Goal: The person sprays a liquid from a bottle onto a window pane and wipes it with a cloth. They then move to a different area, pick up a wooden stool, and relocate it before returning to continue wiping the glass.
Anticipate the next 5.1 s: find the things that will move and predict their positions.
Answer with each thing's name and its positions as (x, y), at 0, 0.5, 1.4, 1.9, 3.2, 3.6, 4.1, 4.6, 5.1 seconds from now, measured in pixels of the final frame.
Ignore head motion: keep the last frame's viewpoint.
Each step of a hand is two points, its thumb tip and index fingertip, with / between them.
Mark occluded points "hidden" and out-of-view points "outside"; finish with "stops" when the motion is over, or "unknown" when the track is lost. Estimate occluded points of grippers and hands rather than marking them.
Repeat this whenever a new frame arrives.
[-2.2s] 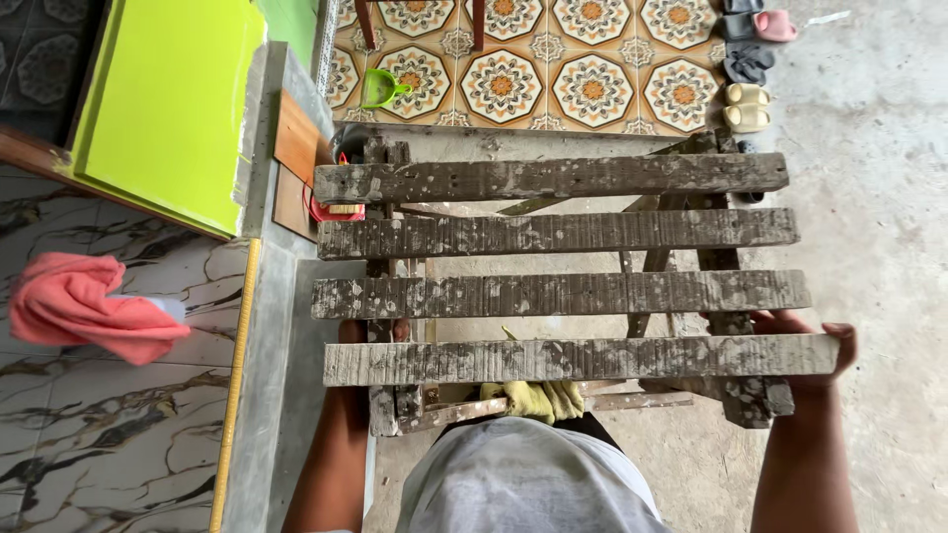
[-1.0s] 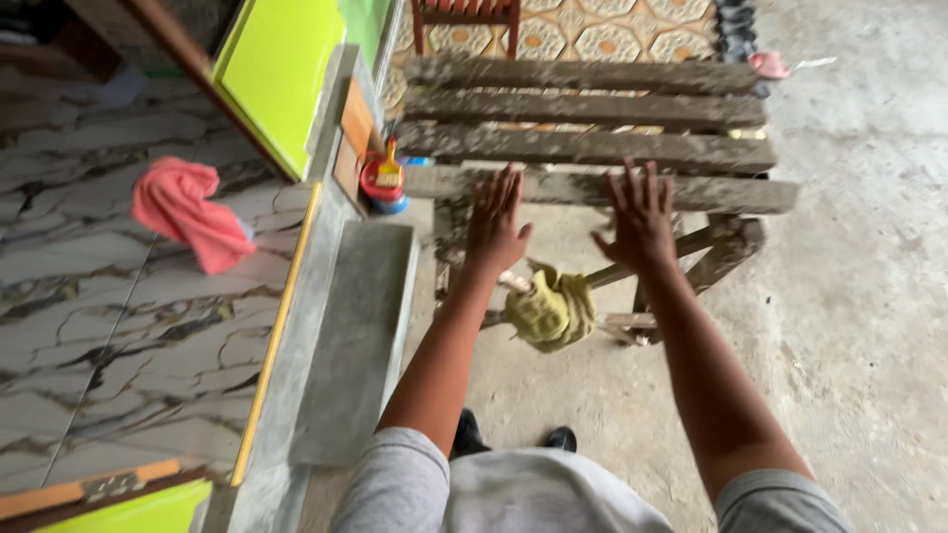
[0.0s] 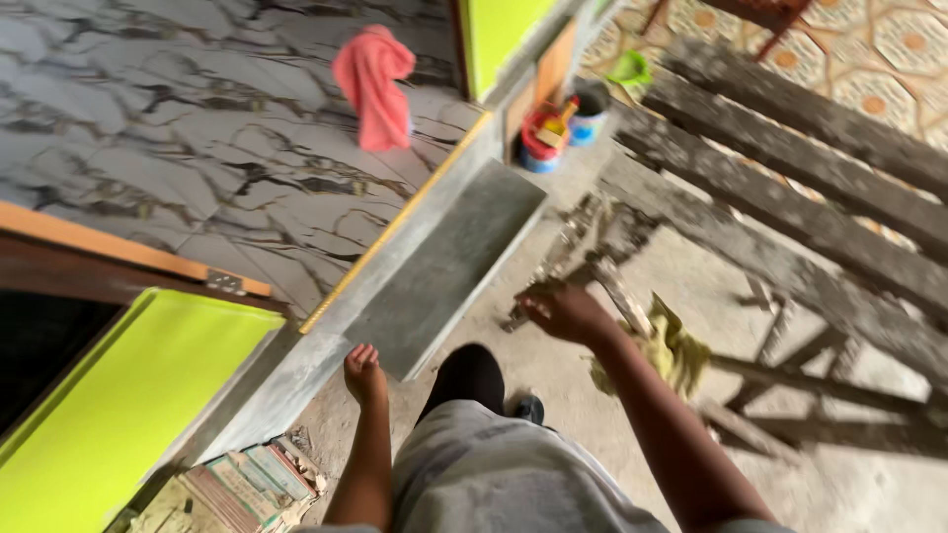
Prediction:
pink cloth: (375, 84) (375, 84) (383, 83) (387, 91) (342, 141) (342, 120) (397, 39) (442, 50) (426, 4)
spray bottle with yellow trigger: hidden hidden hidden hidden (404, 121) (402, 89) (443, 23) (498, 12) outside
left hand: (366, 351)/(363, 336) (384, 262)/(380, 254) (376, 83)/(370, 72) (373, 73)/(368, 67) (301, 114)/(291, 110) (315, 79)/(306, 74) outside outside outside
right hand: (525, 311)/(517, 300) (451, 231)/(448, 219) (390, 68)/(385, 50) (410, 105)/(416, 102) (384, 101)/(391, 95) (392, 61)/(395, 56) outside outside outside

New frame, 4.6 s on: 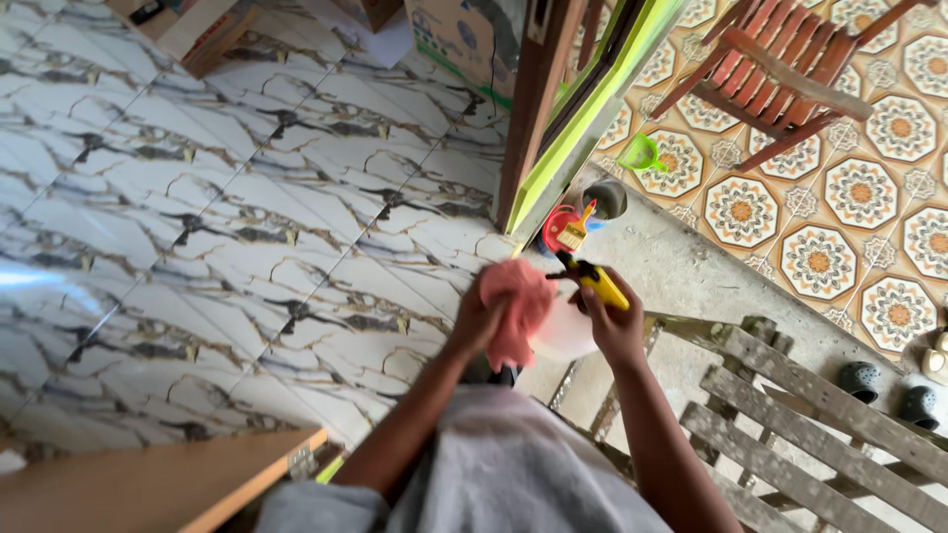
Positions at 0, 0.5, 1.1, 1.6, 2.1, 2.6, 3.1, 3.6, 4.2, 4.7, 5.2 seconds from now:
pink cloth: (515, 308) (507, 282) (457, 184) outside outside (257, 81) (321, 17) (424, 2) (477, 70) (509, 69) outside
spray bottle with yellow trigger: (578, 311) (584, 314) (495, 221) (356, 53) (257, 18) (173, 165) (276, 126) (396, 72) (504, 83) (620, 103) (715, 11)
left hand: (508, 294)/(509, 274) (480, 252)/(477, 229) (436, 181)/(442, 149) outside outside (252, 49)/(315, 27) outside outside (478, 49)/(532, 28) (527, 67)/(565, 43) outside
right hand: (589, 288)/(587, 271) (587, 297)/(582, 267) (494, 198)/(492, 175) (374, 38)/(388, 12) outside (201, 157)/(236, 140) (301, 117)/(341, 92) (421, 56)/(464, 35) (535, 57)/(577, 29) (625, 60)/(677, 15) outside

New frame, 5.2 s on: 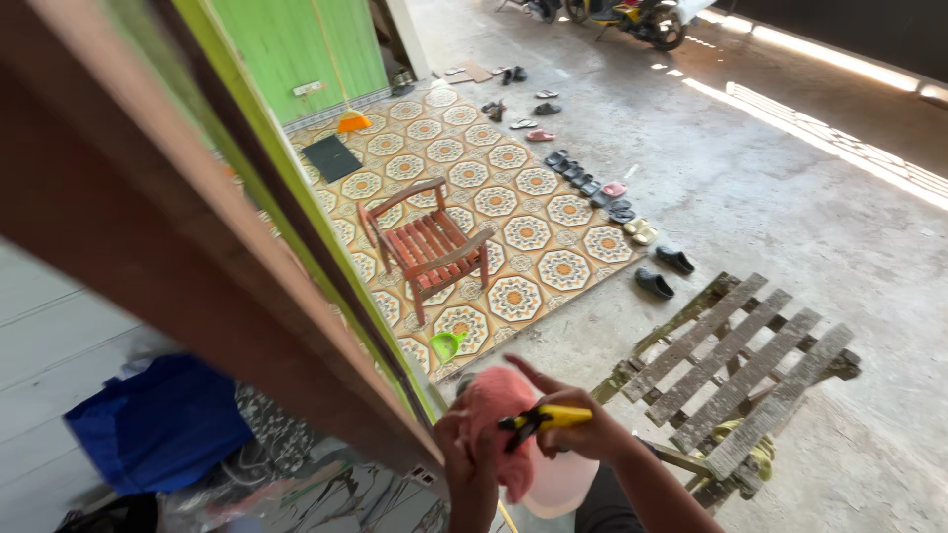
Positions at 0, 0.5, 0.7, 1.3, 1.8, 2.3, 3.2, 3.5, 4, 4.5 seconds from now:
pink cloth: (501, 422) (491, 360) (482, 311) (481, 289) (532, 317) (527, 346) (536, 368) stops
spray bottle with yellow trigger: (554, 459) (533, 394) (524, 358) (507, 351) (498, 394) (497, 408) (500, 433) stops
left hand: (490, 429)/(478, 412) (509, 415)/(473, 393) (541, 396)/(503, 355) (510, 353)/(460, 321) (489, 338)/(444, 318) (487, 358)/(480, 342) (494, 397)/(494, 365) (491, 397)/(491, 367) stops
right hand: (542, 444)/(530, 432) (522, 348)/(508, 335) (496, 324)/(486, 316) (492, 313)/(468, 290) (520, 281)/(512, 227) (513, 281)/(498, 269) (519, 311)/(494, 311) (504, 316)/(488, 314) stops

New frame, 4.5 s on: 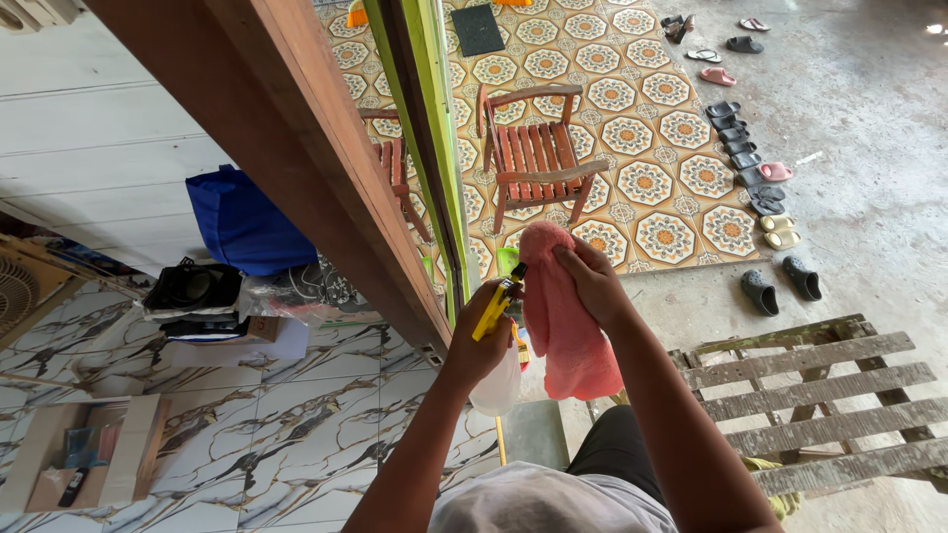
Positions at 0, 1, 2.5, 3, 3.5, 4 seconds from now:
pink cloth: (564, 314) (564, 317) (420, 436) (412, 433) (404, 438) (394, 443)
spray bottle with yellow trigger: (496, 352) (501, 346) (363, 431) (384, 429) stops
left hand: (506, 318)/(517, 286) (508, 319)/(518, 285) (379, 440)/(366, 416) (399, 437)/(382, 422) stops
right hand: (562, 251)/(546, 244) (568, 255)/(552, 249) (422, 405)/(421, 406) (416, 410)/(419, 408) (406, 417)/(408, 416) (397, 423)/(397, 424)

